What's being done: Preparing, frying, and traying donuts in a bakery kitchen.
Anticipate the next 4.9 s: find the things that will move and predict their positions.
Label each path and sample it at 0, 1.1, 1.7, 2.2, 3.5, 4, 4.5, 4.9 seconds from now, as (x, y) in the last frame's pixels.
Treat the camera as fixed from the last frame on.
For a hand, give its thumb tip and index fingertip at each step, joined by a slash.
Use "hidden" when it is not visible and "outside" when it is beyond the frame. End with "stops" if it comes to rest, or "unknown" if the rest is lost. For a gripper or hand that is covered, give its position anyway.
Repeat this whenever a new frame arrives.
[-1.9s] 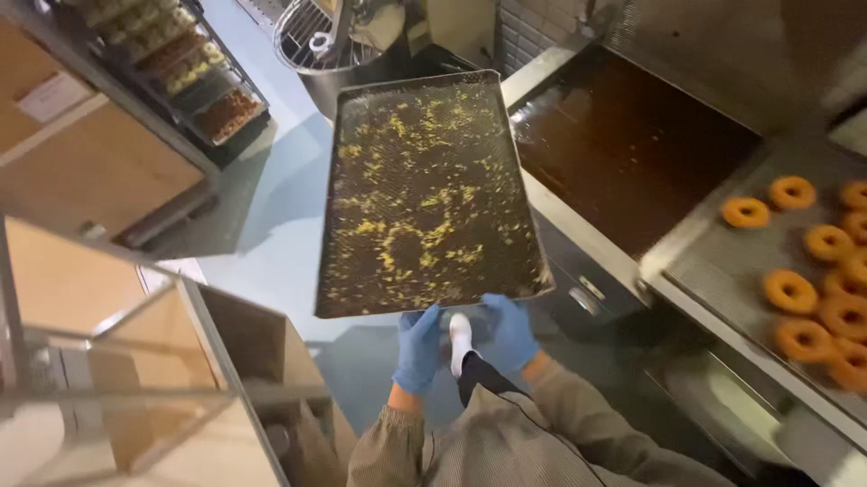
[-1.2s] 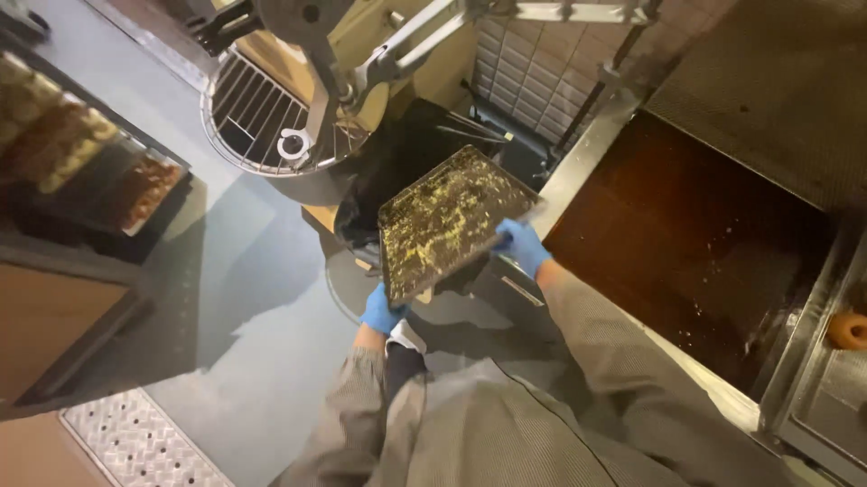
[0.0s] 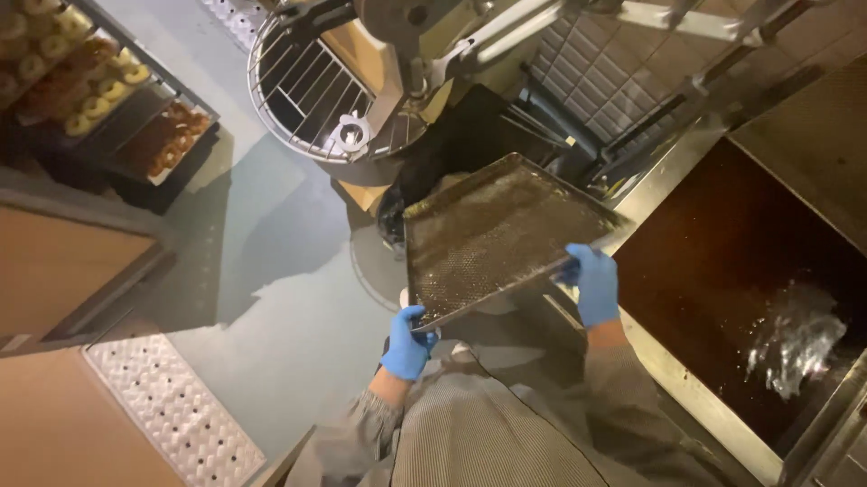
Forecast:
black baking tray: (499, 238) (260, 231) (128, 249) (155, 273) hidden hidden hidden hidden
left hand: (426, 303)/(421, 309) (222, 359)/(232, 336) (98, 435)/(116, 413) (65, 459)/(88, 437) (149, 391)/(158, 383) (387, 340)/(432, 356) outside outside
right hand: (568, 245)/(567, 257) (362, 257)/(353, 250) (206, 266)/(200, 267) (222, 298)/(217, 295) (262, 321)/(256, 313) (437, 333)/(436, 309) outside outside

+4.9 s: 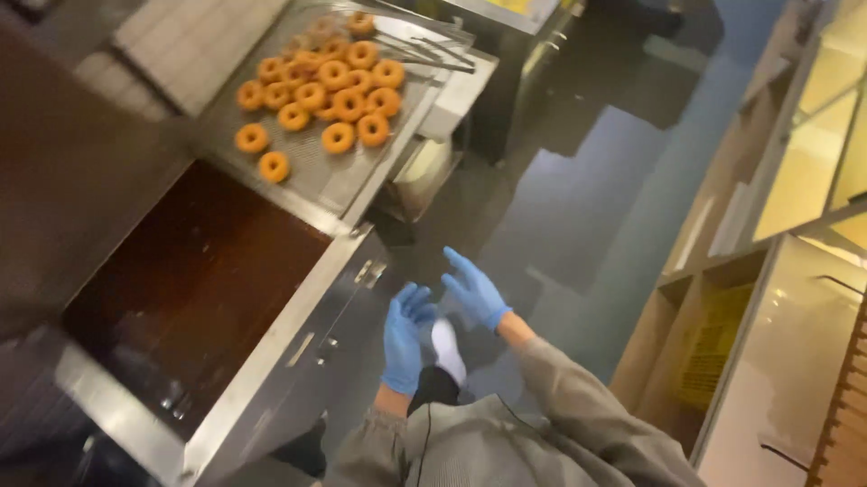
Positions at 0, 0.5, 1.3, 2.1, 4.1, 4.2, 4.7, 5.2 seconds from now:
metal tongs: hidden hidden hidden outside outside outside outside (491, 13)
left hand: (394, 306)/(412, 289) (431, 136)/(434, 135) (522, 68)/(519, 72) outside (531, 171)/(530, 175) (523, 170)/(521, 175) (532, 175)/(532, 176) (498, 146)/(498, 150)
right hand: (446, 282)/(447, 253) (536, 172)/(532, 165) (528, 34)/(511, 21) outside outside outside outside (510, 4)/(508, 2)

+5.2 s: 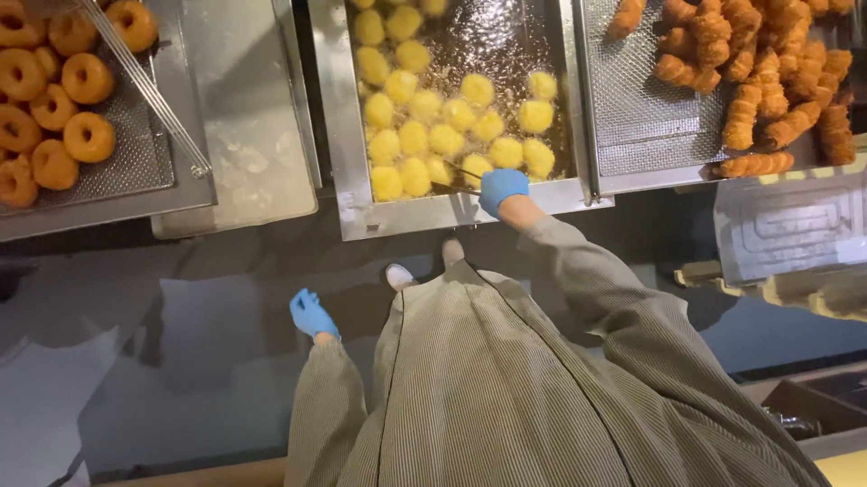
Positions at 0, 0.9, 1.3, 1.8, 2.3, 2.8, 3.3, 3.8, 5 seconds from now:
metal tongs: (463, 179) (432, 177) (452, 161) (429, 185) (404, 131) (459, 76) (457, 114) (420, 79) (440, 8)
left hand: (303, 291)/(305, 291) (310, 312)/(311, 309) (308, 321)/(311, 319) (310, 325)/(312, 323) (314, 328)/(316, 327) (317, 346)/(317, 338) (301, 322)/(304, 317) (305, 328)/(308, 324) (313, 356)/(321, 351)
right hand: (484, 199)/(495, 191) (456, 195)/(471, 186) (479, 178)/(487, 173) (455, 202)/(466, 195) (430, 139)/(438, 135) (467, 95)/(487, 107) (470, 133)/(488, 134) (452, 96)/(455, 87) (464, 30)/(471, 29)

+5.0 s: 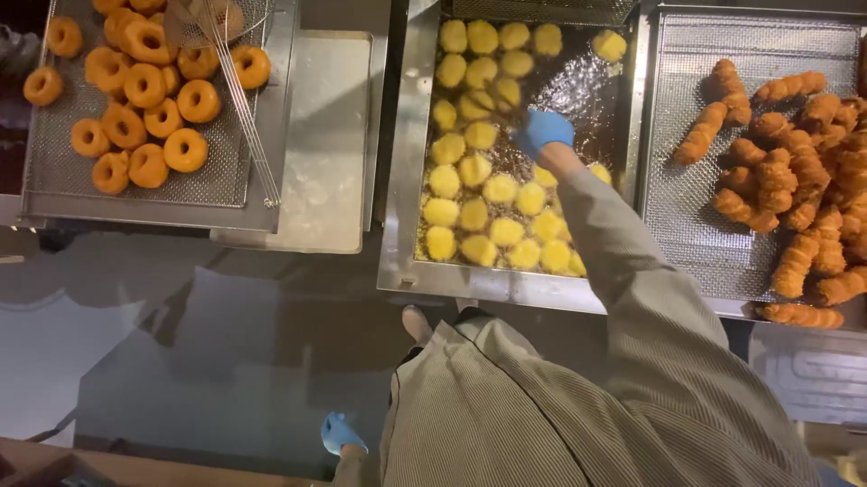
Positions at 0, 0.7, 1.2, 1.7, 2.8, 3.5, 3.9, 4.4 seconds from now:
metal tongs: (499, 110) (507, 116) (480, 125) (469, 133) (541, 64) (528, 57) (539, 49) (636, 94)
left hand: (330, 417)/(339, 412) (329, 396)/(332, 394) (333, 398)/(340, 394) (334, 406)/(341, 403) (343, 401)/(353, 400) (346, 404)/(350, 400) (350, 402)/(357, 401) (355, 387)/(358, 387)
right hand: (519, 132)/(527, 130) (525, 139)/(536, 141) (510, 145)/(508, 134) (486, 151)/(503, 153) (550, 89)/(558, 87) (553, 53)/(556, 54) (552, 72)/(559, 79) (643, 112)/(654, 111)

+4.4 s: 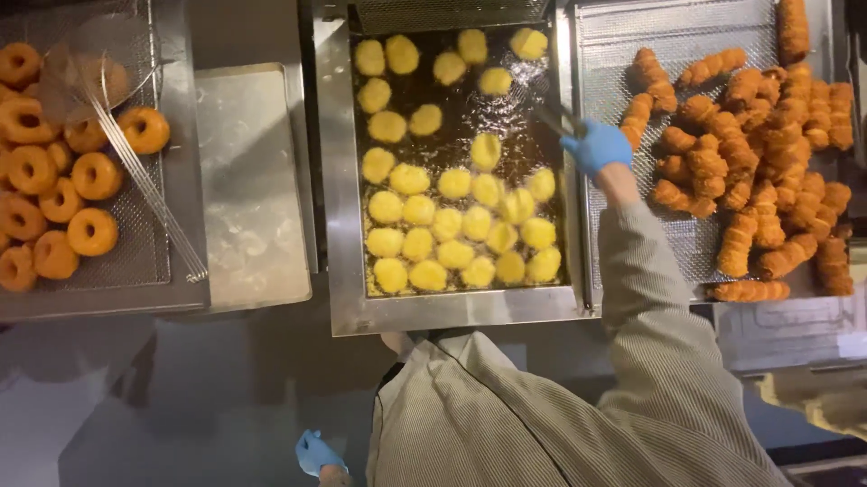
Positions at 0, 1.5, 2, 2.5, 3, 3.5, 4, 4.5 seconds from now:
metal tongs: (558, 120) (529, 209) (532, 213) (552, 228) (513, 265) (473, 229) (412, 248) (408, 251)
left hand: (303, 433)/(307, 431) (270, 437)/(280, 432) (281, 440)/(290, 436) (285, 434)/(292, 430) (292, 433)/(300, 429) (290, 453)/(299, 448) (296, 476)/(307, 468) (286, 458)/(294, 447)
right hand: (565, 138)/(577, 136) (535, 246)/(549, 242) (540, 253)/(544, 264) (560, 271)/(570, 269) (531, 311)/(547, 298) (476, 282)/(500, 270) (429, 291)/(440, 276) (423, 288)/(428, 286)

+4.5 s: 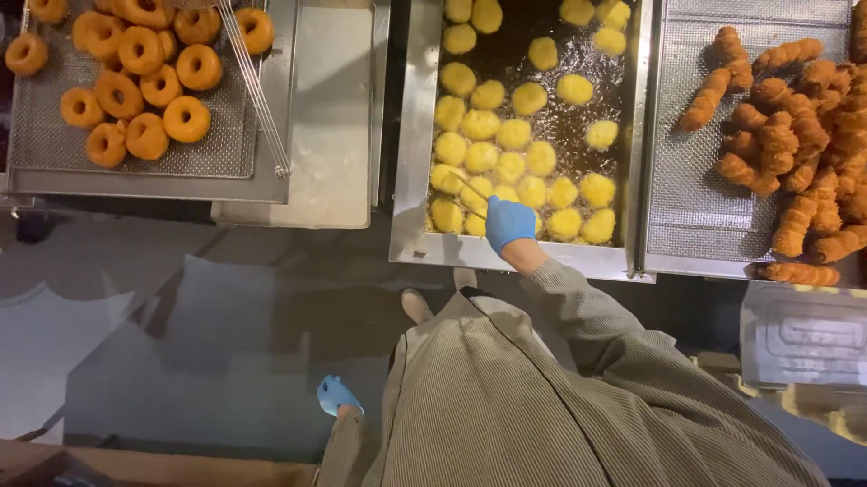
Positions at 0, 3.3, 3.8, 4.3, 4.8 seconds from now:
metal tongs: (469, 196) (262, 216) stops
perforated metal fryer lid: hidden (629, 51) (563, 159) stops
right hand: (495, 213)/(499, 212) (649, 199)/(635, 225) (533, 305)/(530, 314) (517, 310)/(516, 319) (356, 277)/(349, 279)

